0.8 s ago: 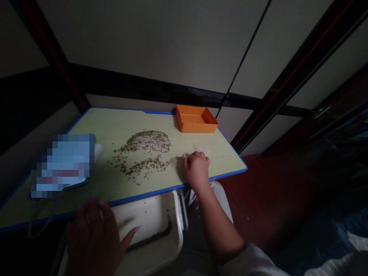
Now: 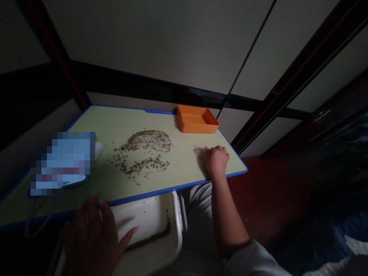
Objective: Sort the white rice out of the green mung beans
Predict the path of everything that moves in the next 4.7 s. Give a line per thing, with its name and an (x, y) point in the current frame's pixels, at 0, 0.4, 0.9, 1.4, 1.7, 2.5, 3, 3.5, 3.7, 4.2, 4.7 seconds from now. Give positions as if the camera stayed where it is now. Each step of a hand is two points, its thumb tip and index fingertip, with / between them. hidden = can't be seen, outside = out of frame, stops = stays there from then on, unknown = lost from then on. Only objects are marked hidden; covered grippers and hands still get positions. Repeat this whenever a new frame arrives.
clear plastic scraper: (201, 152) (195, 152) (192, 150) (168, 152) (159, 153) (162, 157) (171, 157) (172, 156) (180, 150) (179, 140) (174, 144)
right hand: (207, 148)/(208, 154) (203, 147)/(202, 155) (200, 145)/(201, 151) (172, 149)/(176, 152) (162, 149)/(167, 154) (167, 152)/(171, 159) (178, 152)/(180, 161) (180, 153)/(179, 159) (186, 148)/(186, 153) (183, 136)/(185, 139) (178, 142)/(179, 145)

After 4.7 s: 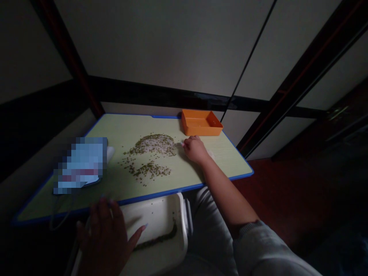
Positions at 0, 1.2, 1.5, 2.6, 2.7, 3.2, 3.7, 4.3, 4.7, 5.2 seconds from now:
clear plastic scraper: (179, 147) (166, 162) (167, 161) (176, 170) (176, 170) (174, 171) (183, 168) (181, 169) (178, 171) (173, 170)
right hand: (183, 145)/(184, 148) (170, 159)/(175, 165) (173, 158)/(177, 165) (184, 167)/(187, 176) (183, 167)/(187, 176) (181, 167)/(184, 175) (191, 166)/(194, 175) (189, 167)/(191, 174) (186, 168)/(188, 176) (180, 166)/(183, 173)

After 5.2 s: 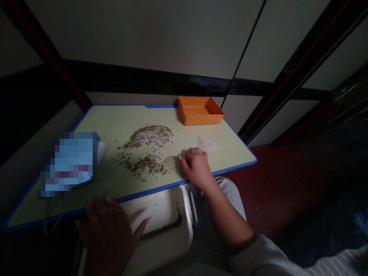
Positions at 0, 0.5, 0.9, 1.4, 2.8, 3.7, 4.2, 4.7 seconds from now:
clear plastic scraper: (173, 163) (183, 154) (202, 144) (211, 141) (204, 143) (224, 133) (217, 137) (225, 131)
right hand: (180, 158)/(183, 166) (190, 151)/(192, 157) (208, 143)/(208, 148) (219, 140)/(216, 147) (210, 139)/(209, 141) (231, 131)/(229, 136) (223, 134)/(222, 140) (232, 133)/(230, 141)

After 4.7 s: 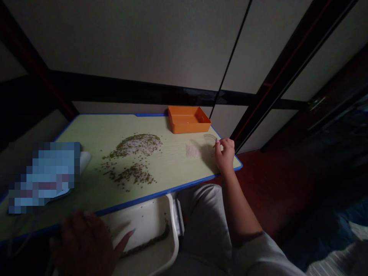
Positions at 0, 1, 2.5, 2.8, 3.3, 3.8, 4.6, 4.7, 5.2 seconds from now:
clear plastic scraper: (211, 140) (156, 228) (165, 217) (160, 163) (147, 164) (150, 168) (146, 171) (145, 170) (152, 163)
left hand: (131, 228)/(90, 215) (123, 234)/(93, 214) (128, 236)/(109, 212) (124, 234)/(99, 214) stops
right hand: (217, 141)/(216, 148) (166, 220)/(168, 232) (181, 208)/(180, 219) (168, 157)/(171, 163) (151, 161)/(156, 163) (154, 164)/(159, 166) (149, 169)/(155, 168) (148, 168)/(154, 167) (157, 159)/(162, 162)

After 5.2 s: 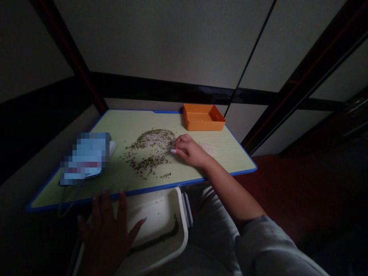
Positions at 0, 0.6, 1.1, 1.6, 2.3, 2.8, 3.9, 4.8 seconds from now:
clear plastic scraper: (167, 155) (170, 165) (167, 163) (171, 166) (169, 161) (177, 161) (176, 157) (176, 161)
right hand: (172, 152)/(176, 155) (175, 160)/(181, 164) (173, 160)/(179, 163) (177, 162)/(184, 166) (175, 157)/(182, 163) (183, 157)/(189, 162) (181, 152)/(185, 157) (182, 157)/(186, 161)

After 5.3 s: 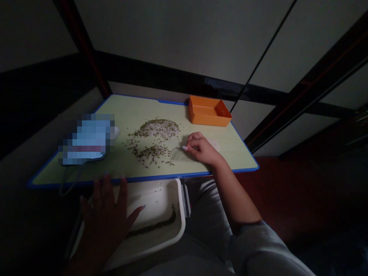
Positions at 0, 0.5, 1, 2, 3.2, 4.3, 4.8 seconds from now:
clear plastic scraper: (178, 153) (179, 155) (177, 157) (176, 153) (169, 158) (163, 161) (161, 170)
right hand: (183, 149)/(187, 153) (184, 151)/(188, 155) (183, 152)/(187, 157) (183, 149)/(189, 154) (176, 154)/(183, 159) (169, 158)/(178, 162) (166, 166)/(176, 169)

